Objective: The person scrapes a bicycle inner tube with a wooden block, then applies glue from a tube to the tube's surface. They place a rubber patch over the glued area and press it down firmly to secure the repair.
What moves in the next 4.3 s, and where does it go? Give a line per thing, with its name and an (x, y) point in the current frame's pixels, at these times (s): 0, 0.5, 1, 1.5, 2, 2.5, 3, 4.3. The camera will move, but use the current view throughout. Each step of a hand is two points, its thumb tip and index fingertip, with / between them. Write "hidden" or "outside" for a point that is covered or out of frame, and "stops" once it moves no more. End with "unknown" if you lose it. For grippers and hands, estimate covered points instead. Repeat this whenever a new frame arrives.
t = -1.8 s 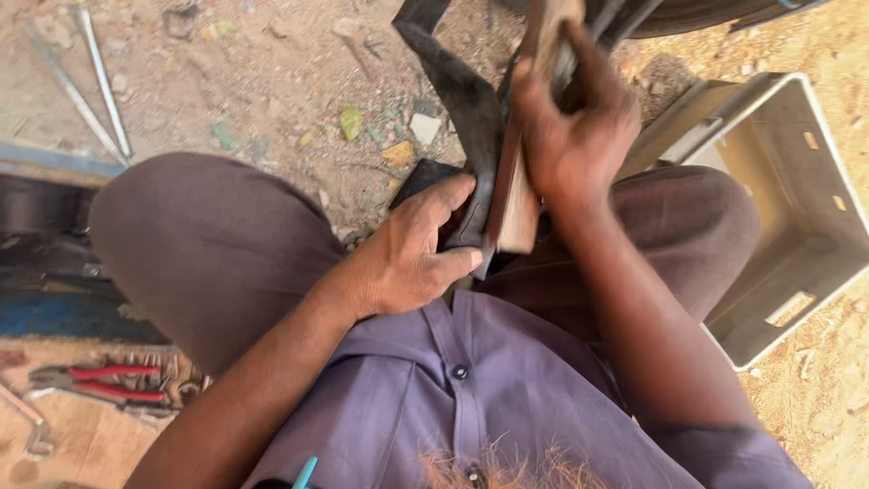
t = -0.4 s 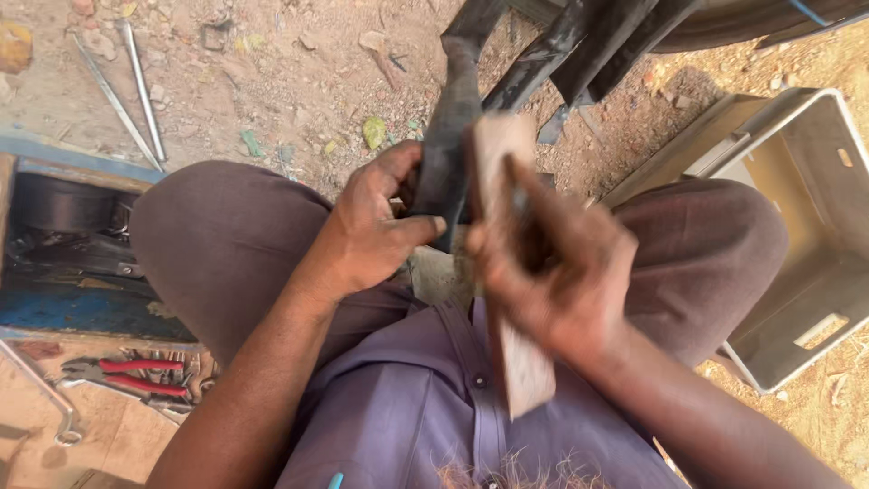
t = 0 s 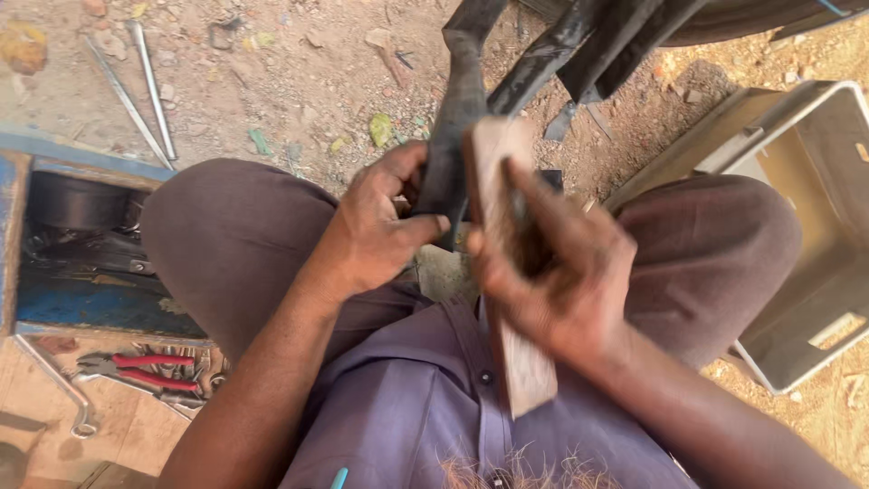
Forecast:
wooden sanding block: (511, 265) (499, 174) (529, 86) (515, 153) (499, 283) (530, 133) (561, 99) (514, 247)
black bicycle inner tube: (455, 120) (449, 102) (440, 125) (413, 115) (477, 112) (481, 116) (475, 120) (443, 130)
left hand: (445, 231)/(451, 175) (445, 236)/(446, 165) (436, 246)/(440, 210) (416, 216)/(424, 165) (454, 234)/(468, 187) (473, 240)/(471, 183) (466, 225)/(469, 188) (434, 220)/(442, 171)
right hand: (495, 180)/(538, 115) (477, 147)/(520, 84) (544, 15)/(580, 37) (502, 110)/(548, 50) (482, 219)/(519, 151) (525, 92)/(570, 43) (560, 53)/(599, 21) (486, 199)/(514, 134)

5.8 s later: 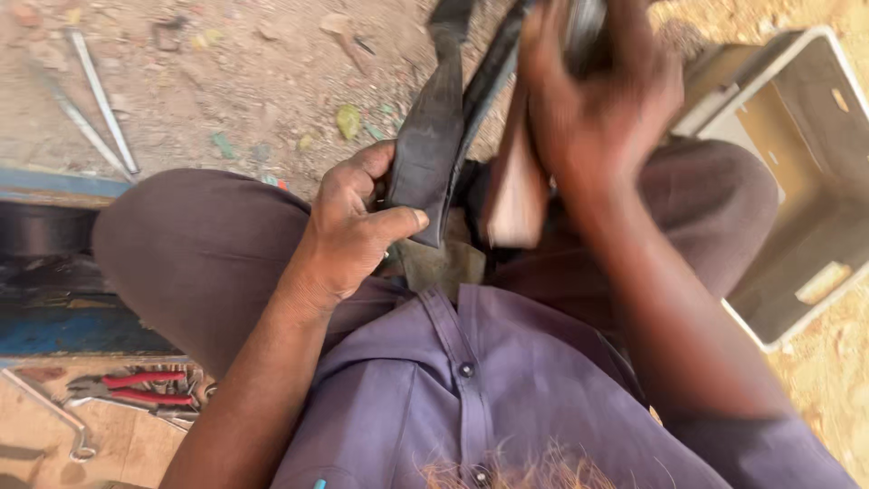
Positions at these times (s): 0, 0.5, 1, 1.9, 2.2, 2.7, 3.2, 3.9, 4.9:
wooden sanding block: (532, 102) (517, 268) (526, 182) (556, 100) (524, 138) (535, 77) (539, 157) (520, 88) (538, 91)
black bicycle inner tube: (433, 125) (472, 116) (483, 105) (474, 133) (483, 110) (449, 122) (413, 113) (425, 116) (447, 127)
left hand: (424, 222)/(439, 168) (451, 238)/(465, 177) (477, 237)/(471, 181) (465, 238)/(475, 213) (482, 250)/(485, 204) (454, 231)/(469, 189) (429, 200)/(437, 172) (442, 213)/(444, 199) (455, 218)/(464, 191)
right hand: (532, 33)/(577, 21) (485, 219)/(514, 154) (515, 134)/(553, 90) (571, 42)/(595, 41) (522, 100)/(557, 62) (541, 45)/(579, 43) (524, 109)/(558, 55) (540, 33)/outside (541, 66)/(606, 7)

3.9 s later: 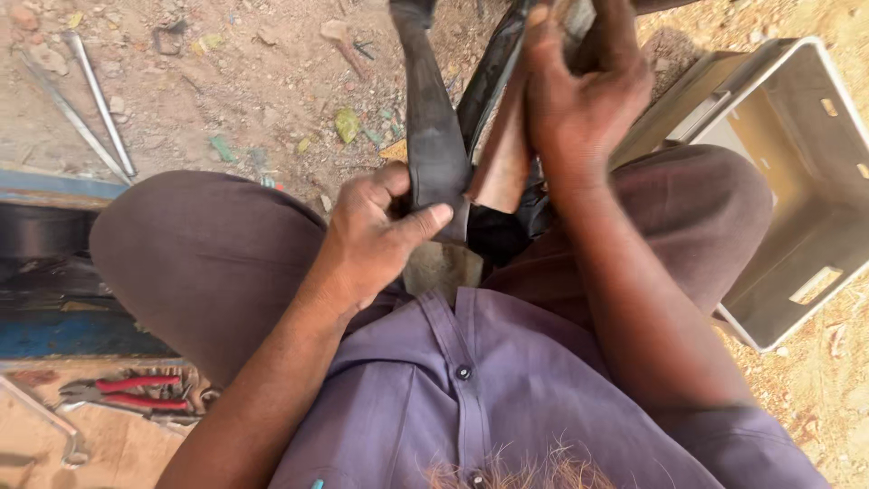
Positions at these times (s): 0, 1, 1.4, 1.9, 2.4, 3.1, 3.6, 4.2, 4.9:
wooden sanding block: (525, 92) (543, 95) (533, 88) (525, 166) (474, 264) (500, 228) (494, 223) (573, 103) (545, 102)
black bicycle inner tube: (433, 120) (455, 130) (448, 125) (421, 118) (451, 107) (439, 120) (470, 84) (475, 118) (488, 128)
left hand: (449, 214)/(451, 200) (462, 219)/(471, 193) (452, 220)/(456, 183) (421, 202)/(428, 167) (430, 218)/(434, 185) (430, 200)/(426, 184) (453, 224)/(464, 192) (459, 200)/(458, 159) (466, 226)/(474, 186)
right hand: (545, 39)/outside (546, 71)/(609, 15) (531, 65)/outside (508, 173)/(562, 86) (452, 210)/(496, 109) (477, 208)/(515, 111) (474, 209)/(519, 122) (568, 90)/(628, 23) (551, 66)/(600, 18)

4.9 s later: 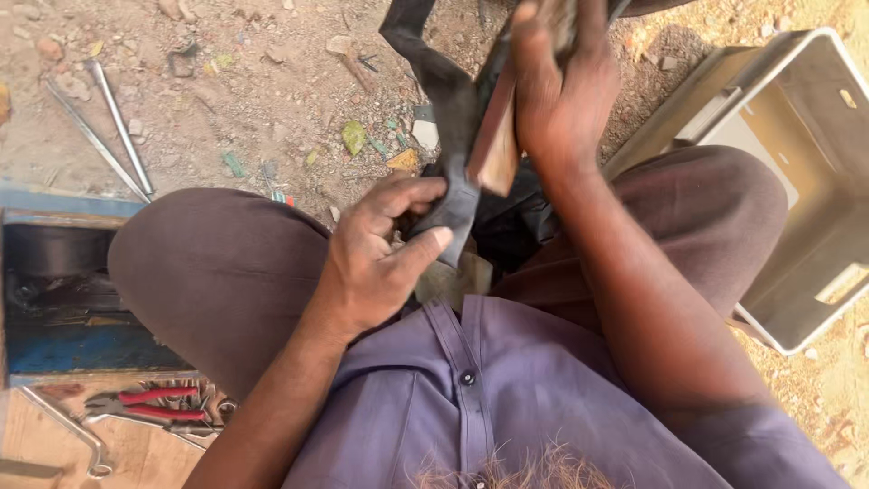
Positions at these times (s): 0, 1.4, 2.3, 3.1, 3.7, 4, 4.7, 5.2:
wooden sanding block: (516, 82) (447, 270) (451, 125) (486, 114) (529, 207) (536, 76) (485, 93) (506, 67)
black bicycle inner tube: (456, 115) (419, 100) (409, 78) (446, 101) (449, 118) (441, 112) (437, 109) (414, 109)
left hand: (444, 219)/(447, 177) (392, 209)/(386, 168) (413, 231)/(406, 164) (444, 232)/(437, 190) (433, 200)/(438, 166) (435, 200)/(437, 161) (432, 221)/(430, 181) (408, 198)/(406, 154)
right hand: (517, 42)/outside (419, 214)/(456, 104) (423, 108)/(472, 28) (468, 78)/(525, 6) (498, 176)/(548, 68) (512, 83)/(564, 5) (480, 48)/outside (477, 79)/(522, 0)

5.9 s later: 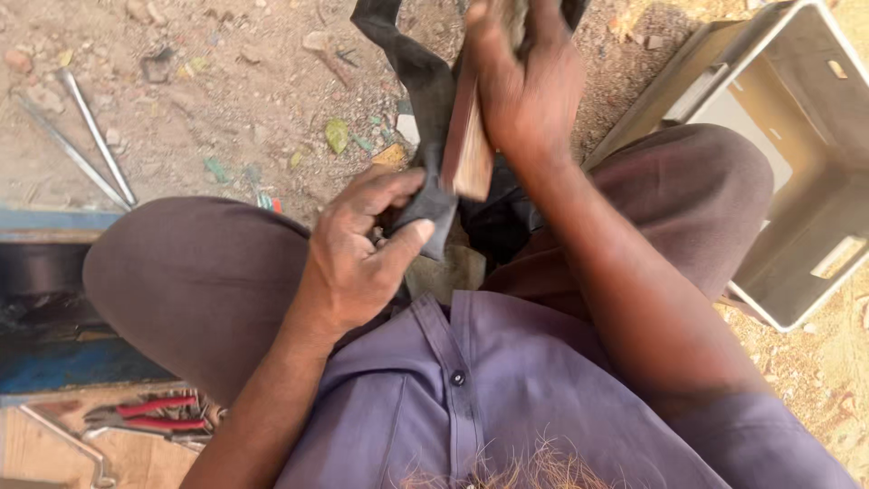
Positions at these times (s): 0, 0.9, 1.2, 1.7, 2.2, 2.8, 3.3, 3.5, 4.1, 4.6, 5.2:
wooden sanding block: (482, 82) (512, 77) (498, 105) (562, 105) (537, 268) (562, 100) (582, 107) (518, 201) (559, 97) (509, 238) (488, 81)
black bicycle inner tube: (433, 111) (417, 118) (451, 128) (461, 120) (478, 121) (504, 124) (471, 118) (489, 71) (439, 118) (433, 115) (424, 113)
left hand: (421, 220)/(419, 173) (412, 201)/(415, 166) (444, 231)/(445, 202) (446, 200)/(456, 175) (465, 196)/(477, 161) (484, 222)/(499, 200) (457, 200)/(469, 167) (472, 236)/(491, 203) (429, 197)/(444, 167) (426, 196)/(435, 164) (430, 213)/(438, 184)
right hand: (473, 136)/(523, 48) (480, 89)/(528, 16) (487, 38)/(527, 7) (552, 84)/(602, 36) (522, 216)/(570, 120) (576, 47)/outside (582, 59)/(640, 14) (503, 184)/(551, 99) (526, 167)/(566, 71) (482, 190)/(524, 80) (483, 82)/(532, 16)

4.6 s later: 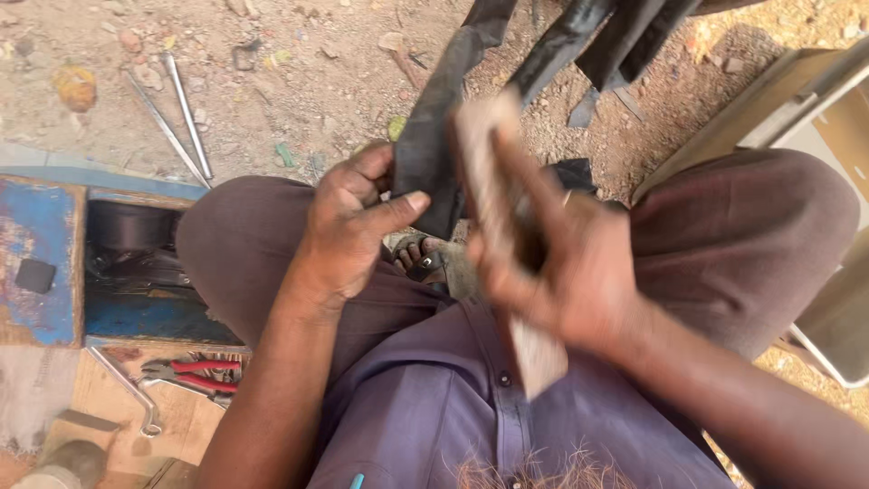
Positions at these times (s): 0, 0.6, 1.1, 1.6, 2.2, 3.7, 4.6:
wooden sanding block: (508, 242) (486, 84) (520, 99) (511, 267) (532, 105) (534, 202) (519, 86)
black bicycle inner tube: (430, 120) (422, 117) (405, 111) (439, 118) (476, 131) (492, 105) (450, 132)
left hand: (424, 200)/(433, 168) (429, 217)/(438, 187) (411, 190)/(417, 166) (431, 198)/(435, 169) (473, 227)/(483, 202) (483, 237)/(489, 184) (452, 246)/(466, 211)
right hand: (480, 194)/(521, 83) (480, 85)/(529, 18) (506, 78)/(558, 26) (494, 209)/(531, 111) (525, 69)/(577, 7) (508, 183)/(557, 100) (518, 43)/outside

